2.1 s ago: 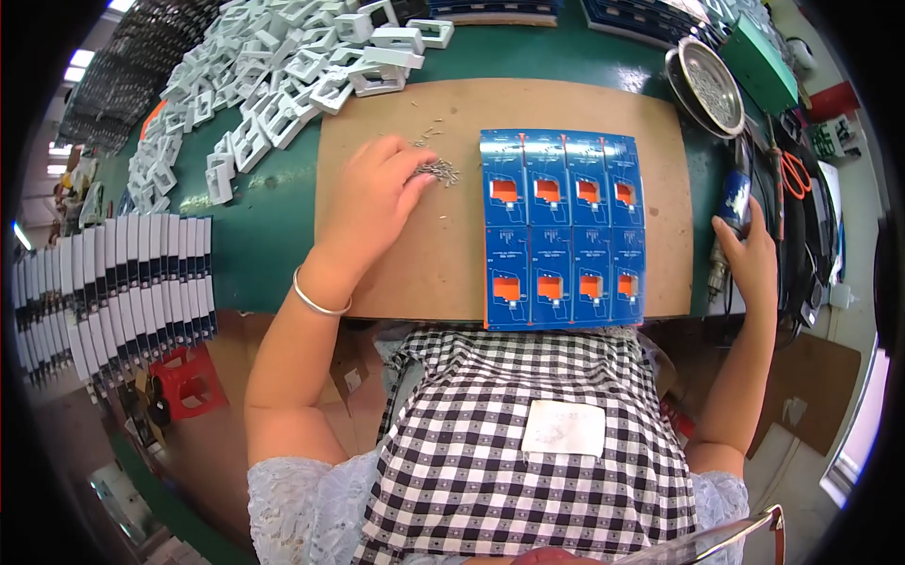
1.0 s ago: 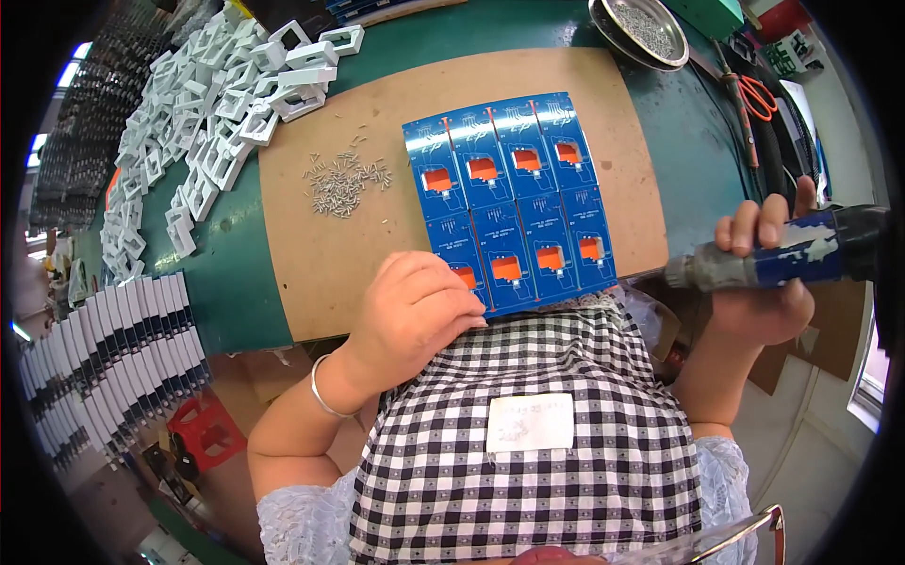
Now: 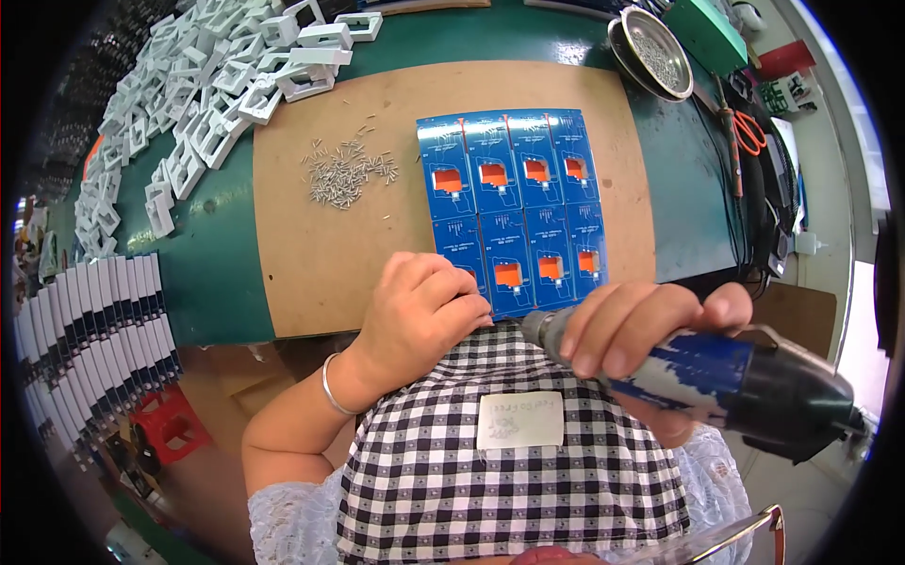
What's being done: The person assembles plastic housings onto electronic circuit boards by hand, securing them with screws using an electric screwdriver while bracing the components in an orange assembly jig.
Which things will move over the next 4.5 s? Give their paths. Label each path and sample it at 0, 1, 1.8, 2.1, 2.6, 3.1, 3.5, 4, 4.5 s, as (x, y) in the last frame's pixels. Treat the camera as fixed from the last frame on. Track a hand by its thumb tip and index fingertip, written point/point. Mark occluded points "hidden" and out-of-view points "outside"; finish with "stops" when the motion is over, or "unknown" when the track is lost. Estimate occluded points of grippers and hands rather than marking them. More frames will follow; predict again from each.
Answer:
blue and black electric screwdriver: (693, 377) (651, 393) (621, 389) (623, 388) (866, 222) (769, 79) (768, 106) (762, 122) (723, 89)
left hand: (477, 319)/(481, 307) (497, 331)/(497, 313) (507, 339)/(513, 286) (505, 341)/(508, 289) (434, 250)/(426, 230) (418, 196)/(422, 186) (395, 181)/(398, 171) (409, 196)/(413, 178) (391, 213)/(405, 200)
right hand: (663, 450)/(741, 287) (597, 466)/(671, 320) (557, 453)/(605, 330) (580, 435)/(603, 293) unknown

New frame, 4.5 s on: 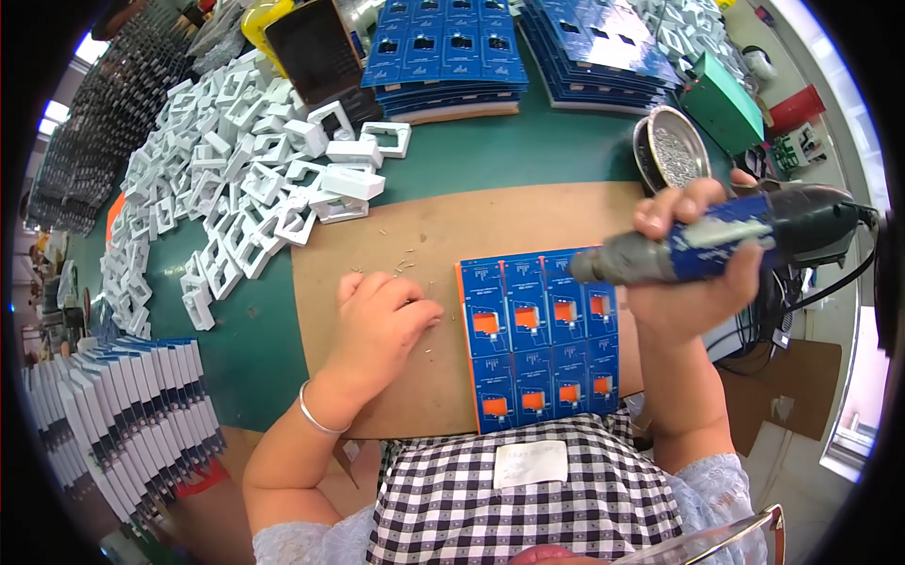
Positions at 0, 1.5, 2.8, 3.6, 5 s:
blue and black electric screwdriver: (714, 237) (644, 254) (526, 340) (699, 302) (688, 344)
left hand: (422, 318)/(435, 310) (467, 318)/(470, 309) (474, 321)/(475, 305) (390, 234)/(389, 225) (500, 321)/(497, 318)
right hand: (761, 252)/(734, 161) (629, 280)/(671, 165) (464, 395)/(471, 260) (762, 327)/(726, 193) (665, 421)/(694, 216)

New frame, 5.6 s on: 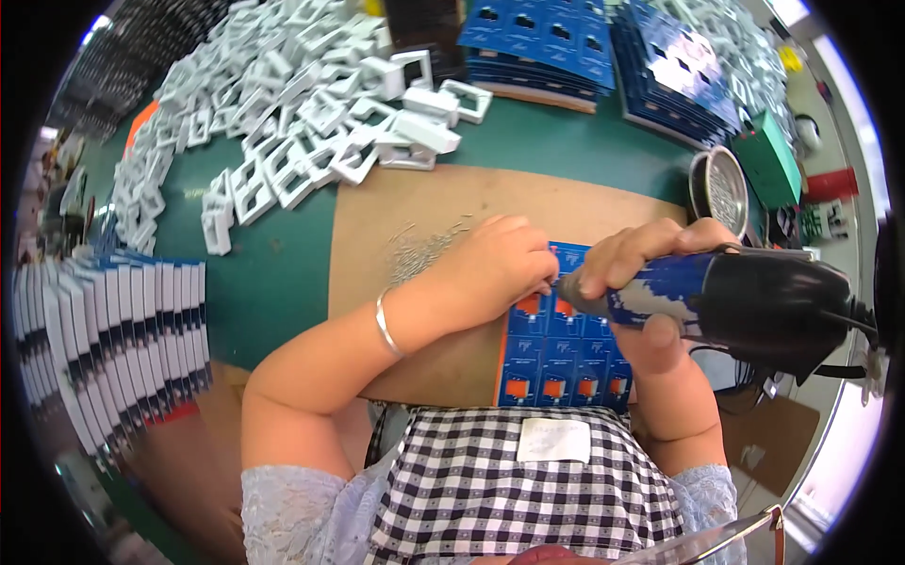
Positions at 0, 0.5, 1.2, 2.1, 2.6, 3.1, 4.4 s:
blue and black electric screwdriver: (679, 294) (666, 260) (745, 285) (734, 289) (706, 291) (707, 284) (688, 284)
left hand: (539, 287)/(536, 280) (434, 236)/(436, 225) (472, 276)/(471, 267) (530, 290)/(535, 277) (535, 290)/(535, 274) stops
right hand: (635, 343)/(672, 224) (676, 299)/(676, 190) (777, 319)/(768, 219) (745, 309)/(746, 225) (670, 343)/(695, 230) (681, 329)/(708, 220) (659, 332)/(693, 223)

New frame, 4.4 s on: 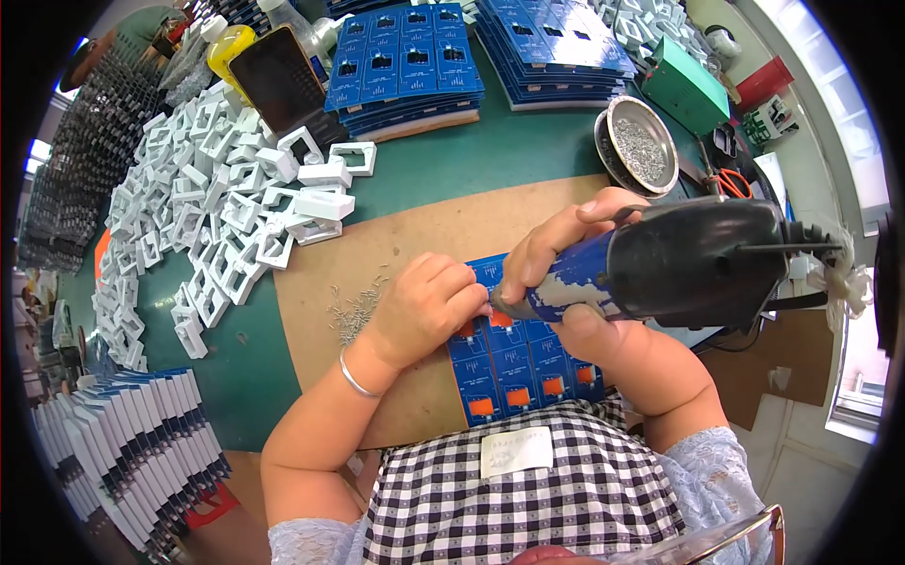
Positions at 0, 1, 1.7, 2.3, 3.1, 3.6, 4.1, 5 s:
blue and black electric screwdriver: (587, 278) (581, 265) (541, 262) (720, 247) (628, 274) (593, 249) (700, 247) (669, 273)
left hand: (483, 308)/(471, 299) (475, 307)/(473, 297) (443, 264)/(438, 250) (495, 304)/(501, 297) (504, 303)/(506, 290) (394, 264)/(397, 253) (406, 274)/(407, 268) (503, 296)/(509, 284)
right hand: (558, 343)/(582, 205) (558, 319)/(572, 185) (463, 314)/(498, 207) (759, 258)/(733, 178) (591, 338)/(617, 206) (563, 298)/(571, 187) (725, 265)/(708, 187) (642, 318)/(666, 205)

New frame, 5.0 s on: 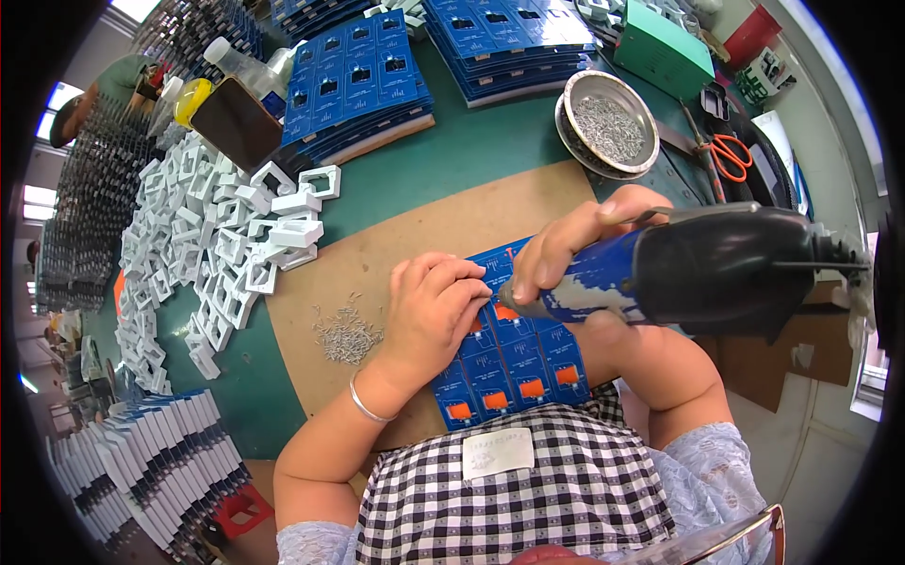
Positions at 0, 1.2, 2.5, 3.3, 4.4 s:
blue and black electric screwdriver: (608, 278) (562, 247) (680, 236) (615, 280) (716, 265)
left hand: (476, 299)/(478, 288) (360, 296)/(361, 283) (502, 292)/(509, 282) (463, 294)/(465, 273) (509, 290)/(512, 281)
right hand: (572, 335)/(603, 193) (568, 283)/(552, 161) (704, 245)/(679, 165) (584, 316)/(618, 208) (740, 294)/(734, 192)

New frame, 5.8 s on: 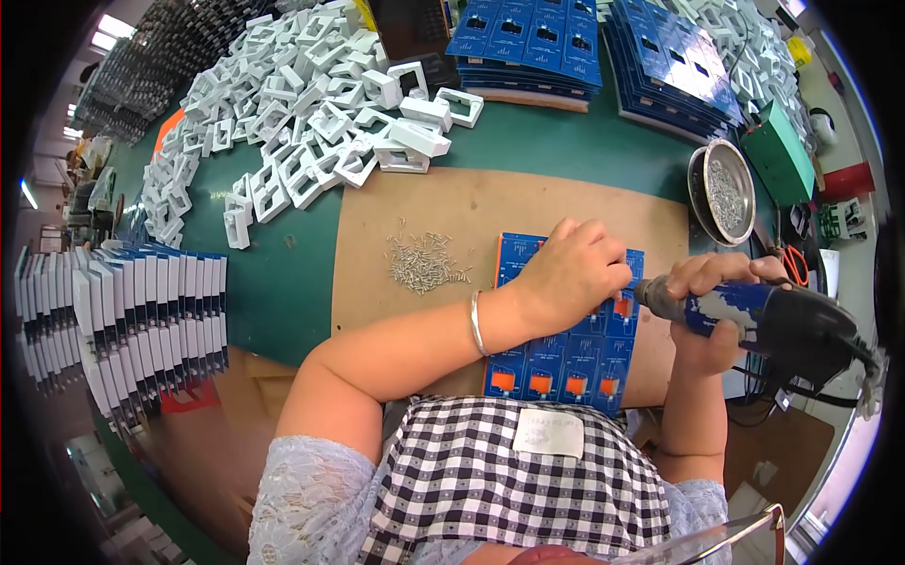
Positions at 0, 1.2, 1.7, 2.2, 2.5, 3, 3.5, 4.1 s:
blue and black electric screwdriver: (735, 311) (700, 283) (753, 279) (782, 322) (783, 337) (772, 328) (775, 327) (767, 315)
left hand: (604, 290)/(611, 284) (596, 288)/(600, 277) (398, 223)/(389, 217) (472, 234)/(481, 227) (605, 272)/(618, 267) (609, 294)/(636, 277) (620, 296)/(658, 277) (621, 289)/(669, 258)
right hand: (722, 330)/(757, 249) (672, 309)/(708, 218) (774, 293)/(770, 221) (802, 345)/(803, 266) (800, 366)/(808, 286) (787, 348)/(792, 281) (777, 346)/(795, 273) (749, 343)/(773, 263)

